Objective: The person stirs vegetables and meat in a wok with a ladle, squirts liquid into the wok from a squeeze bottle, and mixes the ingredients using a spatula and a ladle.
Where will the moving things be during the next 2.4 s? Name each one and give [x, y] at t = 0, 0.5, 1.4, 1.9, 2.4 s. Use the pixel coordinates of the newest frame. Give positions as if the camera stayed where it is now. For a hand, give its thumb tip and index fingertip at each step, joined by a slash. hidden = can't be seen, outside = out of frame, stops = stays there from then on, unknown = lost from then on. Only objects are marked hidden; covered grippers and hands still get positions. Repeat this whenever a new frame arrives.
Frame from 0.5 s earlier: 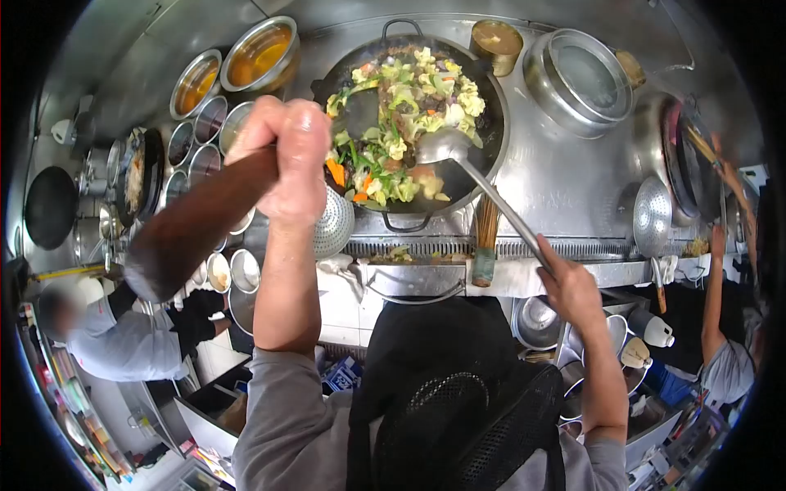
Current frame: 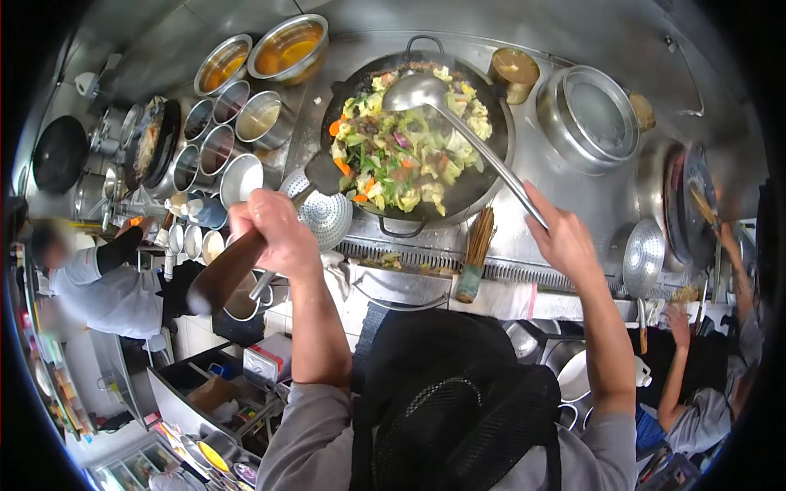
long steel ladle: [473, 137] [468, 131] [463, 145] [487, 165] [550, 195]
spatula with dark wooden handle: [276, 221] [311, 193] [304, 130] [339, 143] [340, 134]
left hand: [257, 189]/[270, 218] [289, 162]/[300, 183] [303, 100]/[303, 123] [366, 113]/[355, 140] [373, 104]/[355, 126]
right hand: [534, 222]/[530, 183] [530, 211]/[527, 174] [496, 184]/[490, 179] [548, 257]/[550, 218] [631, 284]/[620, 231]

